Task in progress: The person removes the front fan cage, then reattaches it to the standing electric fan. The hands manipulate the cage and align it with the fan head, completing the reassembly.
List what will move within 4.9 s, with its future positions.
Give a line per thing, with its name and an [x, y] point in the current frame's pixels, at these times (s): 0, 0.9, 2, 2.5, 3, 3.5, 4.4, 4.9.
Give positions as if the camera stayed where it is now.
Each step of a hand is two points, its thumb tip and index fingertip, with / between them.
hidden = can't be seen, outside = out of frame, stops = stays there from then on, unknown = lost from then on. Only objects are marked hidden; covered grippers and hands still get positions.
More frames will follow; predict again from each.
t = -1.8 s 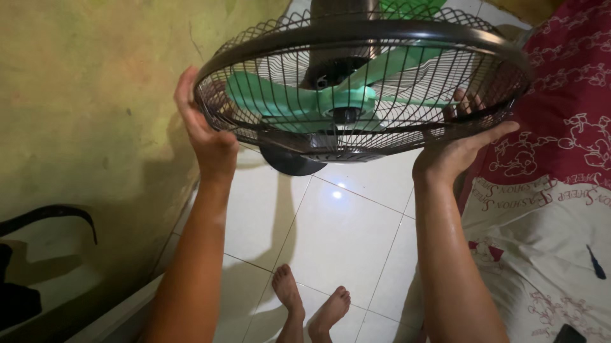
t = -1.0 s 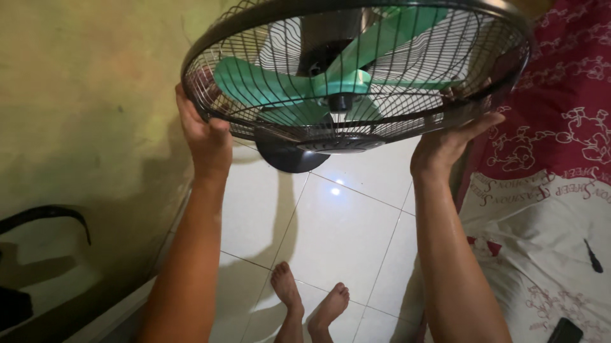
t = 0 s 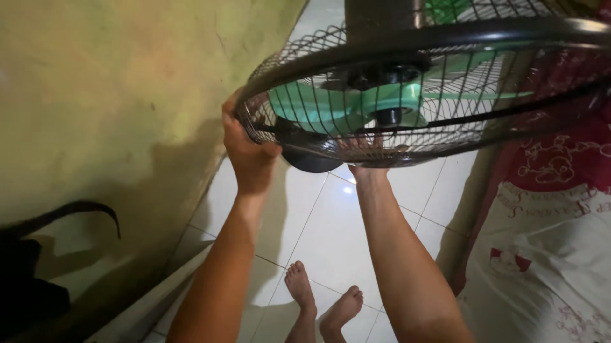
black wire front fan cage: [401, 122] [407, 127] [431, 121] [434, 118] [433, 114] [435, 111] [445, 111] [426, 121]
black standing fan with green blades: [384, 78] [392, 84] [402, 75] [402, 73] [403, 71] [403, 67] [422, 53] [408, 72]
left hand: [277, 152]/[247, 87] [289, 151]/[248, 88] [447, 88]/[397, 22] [478, 97]/outside [469, 78]/[399, 26] [483, 70]/[401, 1] outside [446, 128]/[392, 27]
right hand: [404, 154]/[376, 128] [384, 129]/[362, 115] [382, 123]/[362, 108] [384, 123]/[359, 105] [392, 119]/[365, 98] [387, 117]/[361, 99] [399, 115]/[380, 93] [390, 121]/[377, 104]

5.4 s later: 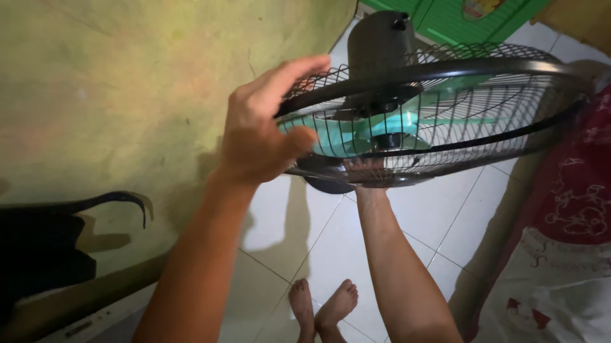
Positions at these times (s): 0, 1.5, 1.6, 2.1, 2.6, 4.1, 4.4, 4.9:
left hand: [317, 142]/[319, 69] [334, 121]/[336, 71] [331, 122]/[334, 74] [324, 125]/[321, 70] [328, 121]/[326, 77] [325, 120]/[320, 83] [307, 109]/[307, 76] [315, 111]/[316, 77]
right hand: [385, 143]/[370, 132] [400, 164]/[379, 145] [400, 164]/[377, 144] [399, 164]/[378, 144] [398, 158]/[379, 142] [419, 157]/[407, 142] [439, 155]/[429, 140] [442, 152]/[428, 134]

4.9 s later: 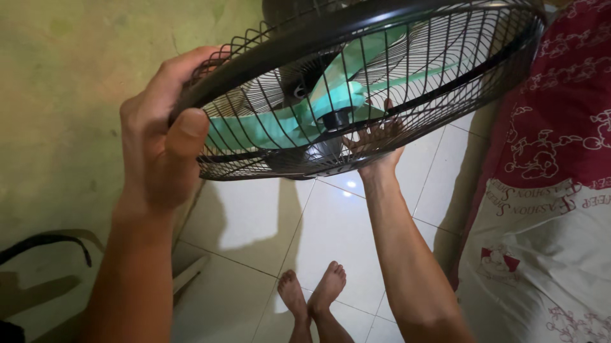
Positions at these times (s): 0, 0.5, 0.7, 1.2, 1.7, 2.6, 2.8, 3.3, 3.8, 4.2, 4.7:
black wire front fan cage: [348, 114] [359, 121] [357, 123] [351, 120] [350, 116] [356, 124] [351, 121] [341, 118] [334, 120] stops
black standing fan with green blades: [321, 78] [327, 81] [327, 82] [322, 79] [321, 78] [328, 82] [323, 82] [318, 78] [319, 78] [328, 79] [336, 77]
left hand: [196, 113]/[214, 59] [225, 133]/[230, 61] [229, 130]/[231, 61] [219, 120]/[225, 65] [198, 122]/[224, 54] [227, 122]/[236, 69] [220, 119]/[229, 64] [205, 130]/[218, 64] [201, 124]/[208, 68] [220, 137]/[209, 90] [210, 135]/[196, 89]
right hand: [403, 120]/[386, 102] [399, 117]/[380, 98] [398, 119]/[381, 102] [405, 117]/[396, 103] [424, 114]/[400, 94] [419, 115]/[400, 99] [419, 113]/[407, 92] [442, 109]/[410, 85] [437, 105]/[421, 84] [438, 100]/[422, 80] [461, 102]/[419, 82]

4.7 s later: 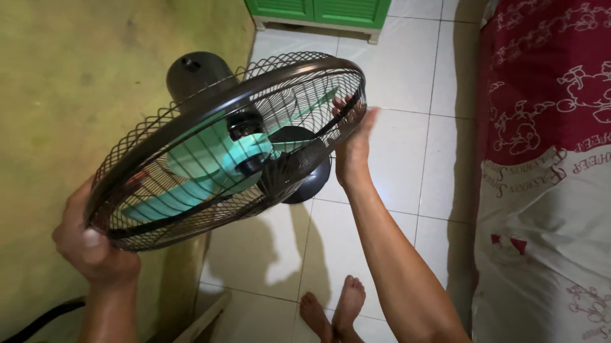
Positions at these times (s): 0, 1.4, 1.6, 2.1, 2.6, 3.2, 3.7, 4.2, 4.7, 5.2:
black wire front fan cage: [248, 167] [241, 169] [239, 168] [236, 163] [234, 167] [228, 167] [232, 169] [237, 163] stops
black standing fan with green blades: [234, 130] [226, 133] [226, 132] [221, 129] [211, 132] [204, 134] [196, 138] stops
left hand: [83, 226]/[104, 177] [104, 244]/[97, 181] [105, 239]/[100, 181] [106, 237]/[106, 181] [109, 234]/[107, 179] [107, 236]/[104, 178] [125, 238]/[107, 177] [74, 236]/[94, 166] [106, 241]/[102, 168] [93, 226]/[99, 167]
right hand: [381, 113]/[344, 100] [366, 104]/[355, 80] [367, 101]/[356, 79] [363, 88]/[357, 60] [343, 79]/[340, 54] [340, 75]/[334, 43] [354, 76]/[352, 35] [373, 66]/[378, 34] [375, 66]/[370, 34] [375, 64]/[368, 35]

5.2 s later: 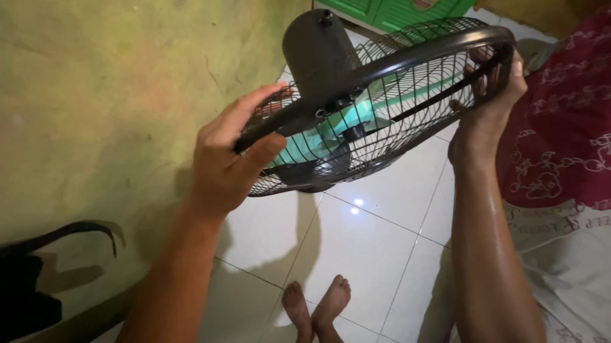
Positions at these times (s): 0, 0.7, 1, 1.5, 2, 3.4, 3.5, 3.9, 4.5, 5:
left hand: [286, 138]/[276, 89] [277, 133]/[265, 87] [274, 134]/[264, 91] [276, 139]/[264, 92] [277, 140]/[263, 98] [260, 181]/[264, 108] [263, 180]/[268, 110] [268, 181]/[269, 113] [259, 166]/[263, 112] [252, 162]/[262, 112]
right hand: [522, 71]/[499, 47] [531, 62]/[506, 35] [514, 61]/[497, 42] [508, 60]/[498, 41] [508, 53]/[492, 42] [517, 60]/[512, 34] [515, 65]/[510, 37] [520, 57]/[509, 25] [524, 58]/[499, 36] [521, 49]/[503, 36]

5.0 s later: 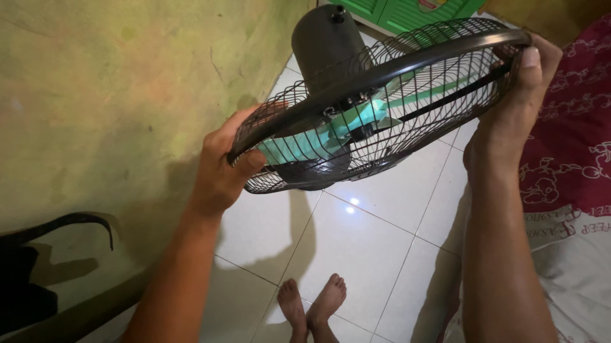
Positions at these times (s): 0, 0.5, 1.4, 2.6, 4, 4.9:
black wire front fan cage: [374, 129] [376, 128] [385, 134] [385, 129] [394, 132] [398, 130]
black standing fan with green blades: [346, 93] [349, 93] [352, 104] [352, 96] [358, 100] [358, 98]
left hand: [262, 158]/[271, 108] [259, 160]/[269, 107] [265, 153]/[273, 109] [277, 152]/[281, 111] [294, 160]/[292, 117] [301, 169]/[293, 121]
right hand: [533, 58]/[514, 44] [542, 64]/[514, 55] [374, 168]/[348, 160] [315, 145]/[292, 128] [307, 161]/[295, 147] [299, 153]/[290, 146]

